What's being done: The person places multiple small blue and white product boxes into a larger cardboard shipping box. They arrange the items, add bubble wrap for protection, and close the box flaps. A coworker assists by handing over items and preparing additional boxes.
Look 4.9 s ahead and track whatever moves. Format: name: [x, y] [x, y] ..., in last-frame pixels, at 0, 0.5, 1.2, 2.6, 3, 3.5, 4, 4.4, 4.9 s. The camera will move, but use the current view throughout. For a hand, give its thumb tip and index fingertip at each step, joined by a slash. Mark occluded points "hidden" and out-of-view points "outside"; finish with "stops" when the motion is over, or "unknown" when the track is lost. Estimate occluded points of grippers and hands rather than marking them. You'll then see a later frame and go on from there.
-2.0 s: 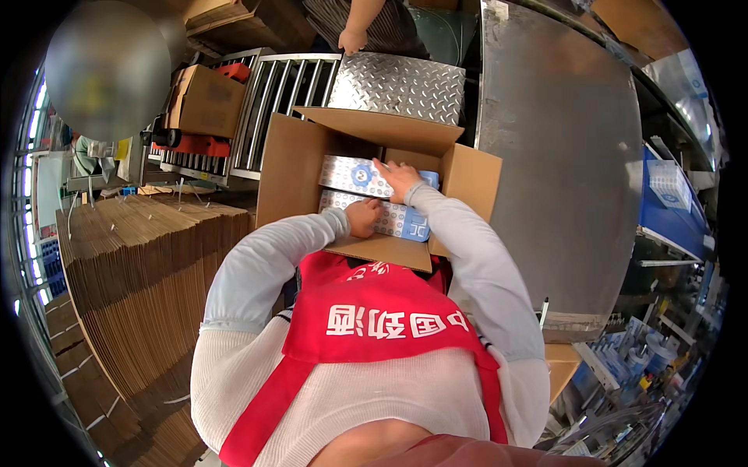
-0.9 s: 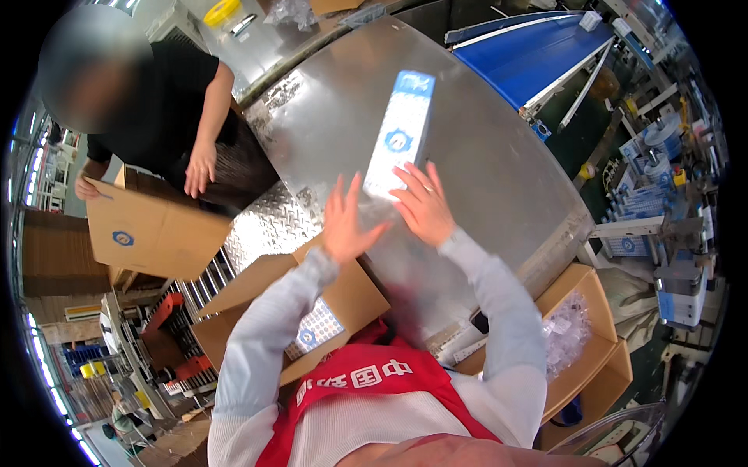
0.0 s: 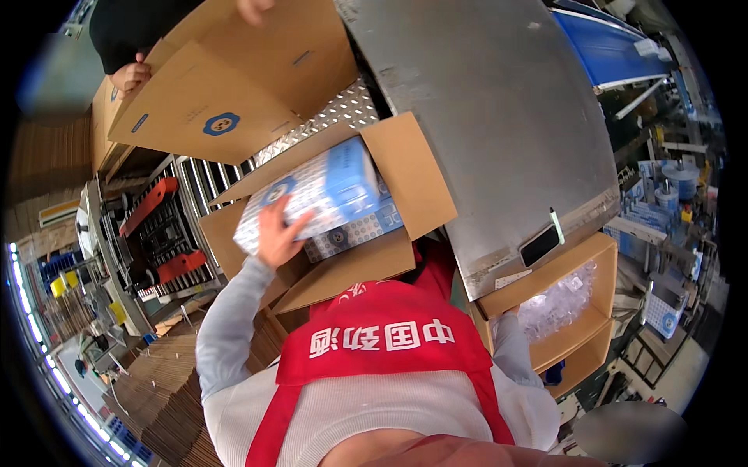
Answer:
blue and white product pack: [310, 196] [314, 173] stops
blue and white product pack: [646, 48] [646, 48] [646, 48] [646, 48] [646, 48] [552, 24] [538, 40] [529, 48] [497, 75]
small clear plastic pieces: hidden hidden [517, 315] hidden hidden [322, 199] stops
left hand: [299, 235]/[309, 206] [345, 212]/[337, 168] [322, 231]/[317, 193] [335, 247]/[331, 215] [327, 254]/[325, 219] [275, 224]/[257, 216] [295, 220]/[285, 214] [307, 239]/[308, 221] [324, 249]/[322, 249]
right hand: [512, 281]/[512, 280] [504, 304]/[501, 299] [533, 323]/[534, 316] [584, 299]/[589, 291] [562, 236]/[569, 232] [504, 34]/[493, 13] [522, 60]/[519, 54] [514, 82]/[512, 76] [483, 135]/[479, 125]

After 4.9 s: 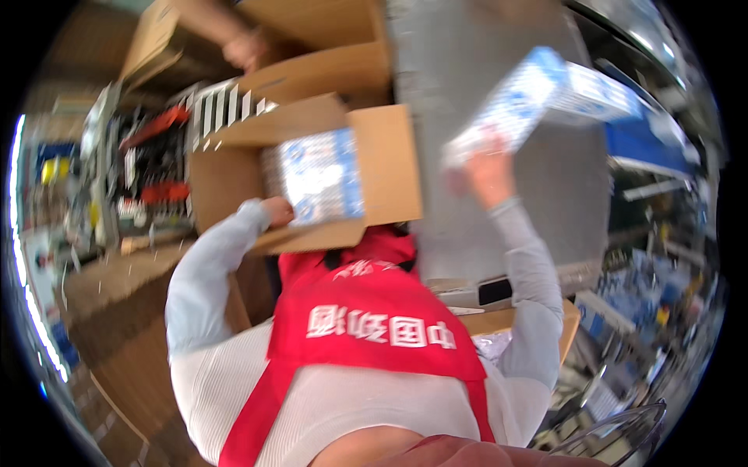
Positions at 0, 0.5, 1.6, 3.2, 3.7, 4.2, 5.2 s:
blue and white product pack: [508, 111] [514, 132] [498, 112] [476, 163] [236, 127] [255, 156] [274, 150]
blue and white product pack: [594, 96] [601, 99] [543, 150] [515, 190] [310, 146] [247, 191] [270, 188]
blue and white product pack: [664, 126] [664, 126] [620, 98] [533, 217] [436, 257] [266, 232] [278, 221]
left hand: [292, 219]/[291, 218] [476, 179]/[499, 140] [481, 163]/[487, 126] [483, 159]/[473, 160] [189, 111]/[266, 79] [265, 195]/[266, 164] [258, 196]/[255, 171]
right hand: [475, 163]/[475, 153] [556, 57]/[575, 53] [567, 48]/[582, 43] [530, 218]/[526, 212] [376, 287]/[380, 247] [337, 186]/[356, 167] [302, 210]/[300, 180]

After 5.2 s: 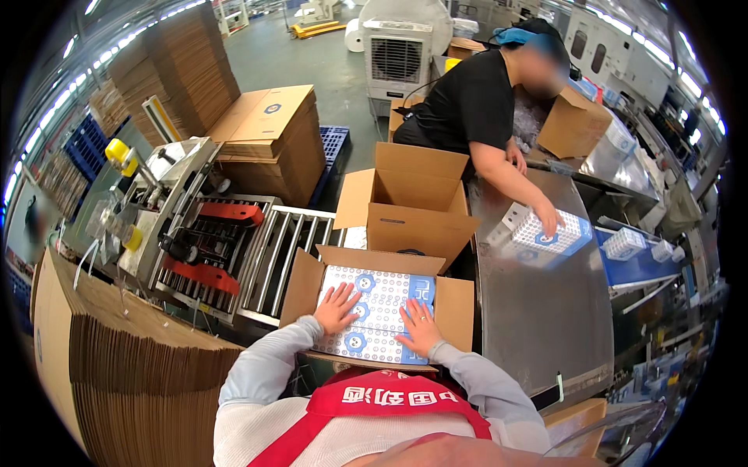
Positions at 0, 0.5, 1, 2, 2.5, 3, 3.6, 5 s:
cardboard shipping box: [376, 313] [374, 310] [369, 304] [231, 226] [202, 218] [196, 239] [196, 239] hidden
cardboard shipping box: hidden hidden hidden hidden hidden [61, 351] [58, 380] [370, 295]
left hand: [353, 319]/[357, 296] [355, 334]/[345, 301] [354, 321]/[324, 276] [246, 232]/[236, 216] [253, 237]/[241, 215] [325, 333]/[322, 324] [77, 312]/[65, 291] [265, 251]/[254, 239]
right hand: [399, 337]/[404, 312] [399, 320]/[414, 296] [395, 267]/[396, 251] [292, 231]/[304, 228] [275, 254]/[272, 267] [429, 327]/[430, 330] [426, 341]/[424, 343] [471, 301]/[511, 304]

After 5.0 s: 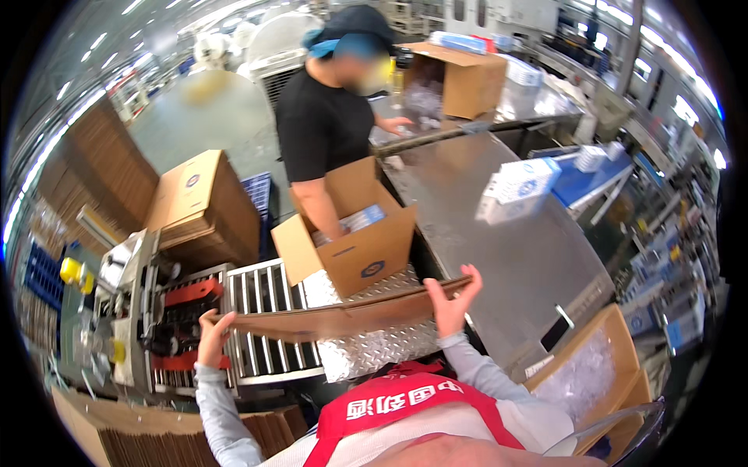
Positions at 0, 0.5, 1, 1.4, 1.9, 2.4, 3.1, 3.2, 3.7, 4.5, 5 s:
cardboard shipping box: [345, 316] [378, 294] [395, 311] [393, 318] [305, 321] [377, 313] [386, 323] [388, 320] [391, 309] [380, 319] [375, 316]
left hand: [229, 316]/[216, 310] [318, 312]/[308, 306] [391, 349]/[380, 303] [395, 327]/[394, 300] [218, 308]/[243, 312] [319, 320]/[306, 306] [330, 332]/[299, 324] [340, 333]/[308, 324] [347, 324]/[318, 316] [334, 330]/[309, 317] [330, 329]/[308, 317]
right hand: [430, 282]/[470, 267] [448, 236]/[450, 216] [461, 260]/[448, 253] [465, 286]/[438, 280] [380, 317]/[376, 312] [308, 361]/[308, 341] [428, 311]/[439, 308] [434, 310]/[446, 308] [438, 289]/[449, 291] [434, 300]/[438, 303] [435, 299]/[437, 301]

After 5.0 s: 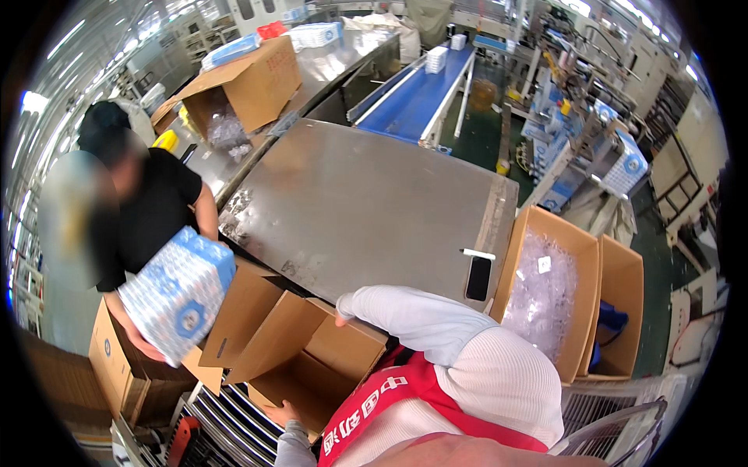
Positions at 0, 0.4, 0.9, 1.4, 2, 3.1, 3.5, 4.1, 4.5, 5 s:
cardboard shipping box: [310, 364] [306, 363] [306, 363] [303, 364] [314, 362] [331, 376] [308, 383] stops
blue and white product pack: [436, 58] [436, 58] [436, 58] [436, 58] [436, 58] [344, 149] [327, 196] [327, 194] [335, 177] [333, 199]
blue and white product pack: [458, 41] [458, 41] [458, 41] [458, 41] [458, 41] [458, 41] [458, 41] [458, 41] [458, 41] [335, 133]
left hand: [284, 403]/[261, 405] [281, 403]/[259, 407] [282, 402]/[260, 406] [281, 403]/[258, 406] [286, 403]/[263, 408] [294, 405]/[274, 419] [302, 377]/[292, 368] [352, 264]/[329, 233] [351, 228]/[322, 202] [360, 239]/[333, 206]
right hand: [341, 323]/[347, 320] [341, 325]/[344, 319] [339, 321]/[344, 318] [339, 323]/[343, 318] [340, 323]/[343, 319] [344, 167]/[341, 166] [351, 224]/[348, 225] [326, 183]/[330, 182] [324, 187]/[328, 185] [328, 179]/[316, 147]

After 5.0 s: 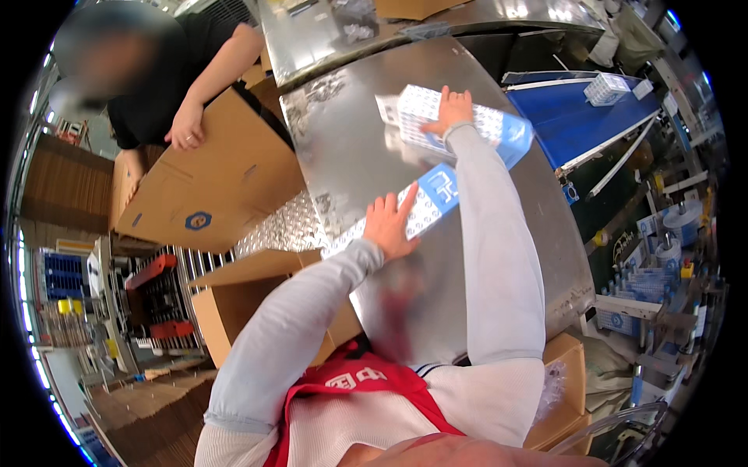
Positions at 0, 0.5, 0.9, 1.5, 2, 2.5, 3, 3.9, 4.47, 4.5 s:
blue and white product pack: [395, 216] [238, 304] [262, 352] [306, 340] [284, 342] stops
blue and white product pack: [464, 124] [462, 179] [175, 316] [269, 327] stops
blue and white product pack: [607, 89] [607, 89] [607, 89] [607, 89] [477, 118] [355, 270] [190, 366] [268, 286] stops
left hand: [411, 238]/[409, 184] [265, 326]/[212, 260] [280, 357]/[295, 331] [292, 338]/[286, 327] [307, 311]/[308, 299] [409, 274]/[398, 226] [260, 309]/[231, 221] [294, 319]/[285, 283] [283, 331]/[279, 298] [282, 332]/[279, 298]
right hand: [431, 133]/[441, 86] [477, 180]/[498, 138] [261, 316]/[228, 267] [294, 306]/[290, 297] [438, 127]/[430, 114] [448, 298]/[452, 281] [526, 365]/[538, 361] [473, 392]/[471, 383] [493, 420]/[512, 410] [498, 420]/[517, 411]

